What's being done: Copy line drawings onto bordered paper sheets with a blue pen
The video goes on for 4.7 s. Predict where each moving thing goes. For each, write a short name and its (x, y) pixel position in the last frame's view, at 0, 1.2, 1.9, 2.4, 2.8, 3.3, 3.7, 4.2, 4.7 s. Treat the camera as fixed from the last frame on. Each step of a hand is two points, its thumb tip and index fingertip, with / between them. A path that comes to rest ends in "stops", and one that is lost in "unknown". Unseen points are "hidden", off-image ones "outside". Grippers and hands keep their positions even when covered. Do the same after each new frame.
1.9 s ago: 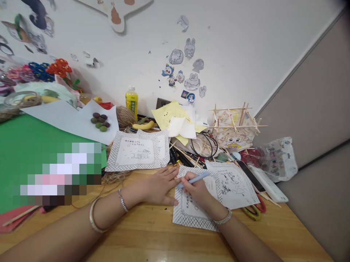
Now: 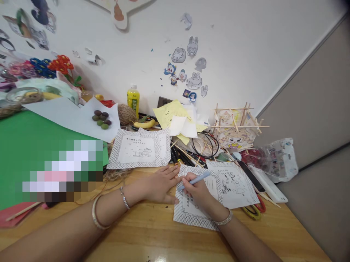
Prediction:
light blue pen: (196, 180) (198, 179) (195, 181) (195, 182) (195, 182) (195, 182) (203, 176) (201, 178) (196, 182)
right hand: (181, 179)/(186, 188) (184, 178)/(189, 186) (181, 181)/(187, 190) (181, 182)/(186, 190) (182, 183)/(184, 191) (183, 185)/(185, 193) (191, 174)/(195, 183) (186, 176)/(191, 186) (183, 181)/(188, 189)

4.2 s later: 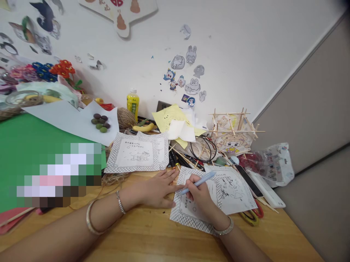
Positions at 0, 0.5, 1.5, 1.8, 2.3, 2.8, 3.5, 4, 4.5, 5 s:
light blue pen: (199, 183) (194, 187) (194, 186) (194, 185) (193, 186) (199, 182) (191, 185) stops
bordered sheet with boat drawing: (196, 200) (195, 200) (195, 200) (196, 200) (196, 200) (195, 192) stops
right hand: (184, 180)/(189, 190) (180, 185)/(186, 194) (182, 186)/(187, 194) (182, 187)/(188, 194) (181, 188)/(185, 195) (185, 181)/(190, 190) (177, 184)/(182, 193) (177, 184)/(183, 193) (178, 184)/(184, 192) (180, 186)/(183, 193)

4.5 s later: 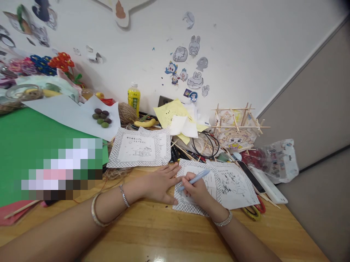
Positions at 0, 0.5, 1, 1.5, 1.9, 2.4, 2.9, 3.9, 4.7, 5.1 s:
right hand: (181, 179)/(187, 188) (182, 182)/(185, 188) (183, 180)/(187, 188) (179, 182)/(184, 190) (179, 182)/(184, 189) (180, 183)/(184, 190) (182, 183)/(186, 190) (179, 185)/(183, 192) (181, 188)/(185, 194) (180, 185)/(185, 191)

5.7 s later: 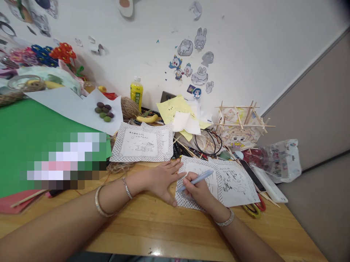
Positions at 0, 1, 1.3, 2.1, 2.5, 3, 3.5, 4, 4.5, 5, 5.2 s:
light blue pen: (197, 180) (195, 183) (196, 182) (195, 183) (197, 181) (195, 184) (195, 185) (195, 185) (195, 186) (194, 187) (199, 180)
right hand: (181, 179)/(185, 186) (180, 183)/(186, 191) (180, 183)/(186, 190) (181, 185)/(187, 191) (182, 183)/(186, 191) (180, 186)/(186, 194) (180, 186)/(187, 194) (180, 187)/(188, 194) (178, 188)/(186, 196) (178, 190)/(186, 197) (186, 178)/(190, 187)

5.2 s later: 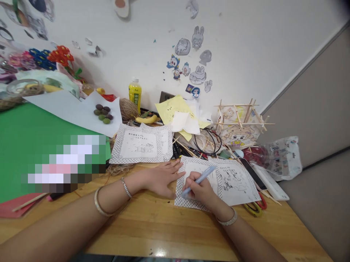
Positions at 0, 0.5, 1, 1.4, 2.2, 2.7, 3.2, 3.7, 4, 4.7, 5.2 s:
light blue pen: (199, 180) (216, 173) (210, 171) (212, 173) (242, 168) (241, 168) (236, 165) (223, 164) (222, 165) (224, 166) (220, 167)
bordered sheet with boat drawing: (197, 183) (236, 199) (242, 206) (239, 208) hidden hidden (275, 166) (234, 159) (235, 167) (238, 167) (254, 174)
left hand: (174, 198)/(185, 173) (179, 182)/(184, 166) (179, 182)/(185, 166) (174, 184)/(188, 170) (180, 158)/(180, 166) (191, 164)/(194, 167) (183, 155)/(175, 160) (173, 150)/(168, 154) (174, 150)/(169, 155) (174, 150)/(168, 156) (161, 142)/(161, 144)
right hand: (186, 178)/(190, 187) (211, 161)/(207, 163) (210, 166)/(205, 164) (212, 167)/(205, 166) (233, 152)/(230, 151) (228, 158)/(227, 153) (224, 156)/(224, 152) (215, 157)/(211, 154) stops

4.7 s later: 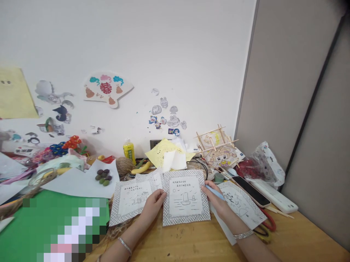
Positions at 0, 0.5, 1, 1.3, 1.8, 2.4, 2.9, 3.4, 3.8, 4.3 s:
light blue pen: (215, 193) (213, 196) (215, 191) (215, 191) (236, 188) (238, 217) (237, 226) (256, 255) outside outside
bordered sheet with boat drawing: (185, 196) (191, 199) (201, 195) (205, 194) (228, 187) outside outside stops
bordered sheet with pavilion drawing: (132, 199) (132, 199) (133, 196) (134, 194) (160, 209) (151, 254) (153, 252) stops
bordered sheet with mountain drawing: (155, 180) (155, 180) (155, 180) (155, 180) (155, 180) (155, 180) (146, 199) (146, 201) outside outside
bordered sheet with landscape drawing: hidden hidden hidden hidden hidden hidden hidden hidden (143, 258) outside
left hand: (167, 192)/(164, 200) (155, 188)/(157, 189) (121, 191)/(115, 193) (126, 188)/(122, 185) (145, 196)/(147, 204) (131, 216)/(134, 218) (142, 205)/(142, 198) (139, 199)/(140, 199) outside outside
right hand: (202, 187)/(201, 185) (204, 185)/(202, 186) (207, 182)/(205, 183) (209, 181)/(205, 180) (222, 174)/(221, 170) (221, 207)/(219, 207) (232, 219)/(228, 211) (235, 229)/(230, 223) (212, 256)/(216, 253) (244, 249)/(246, 241)

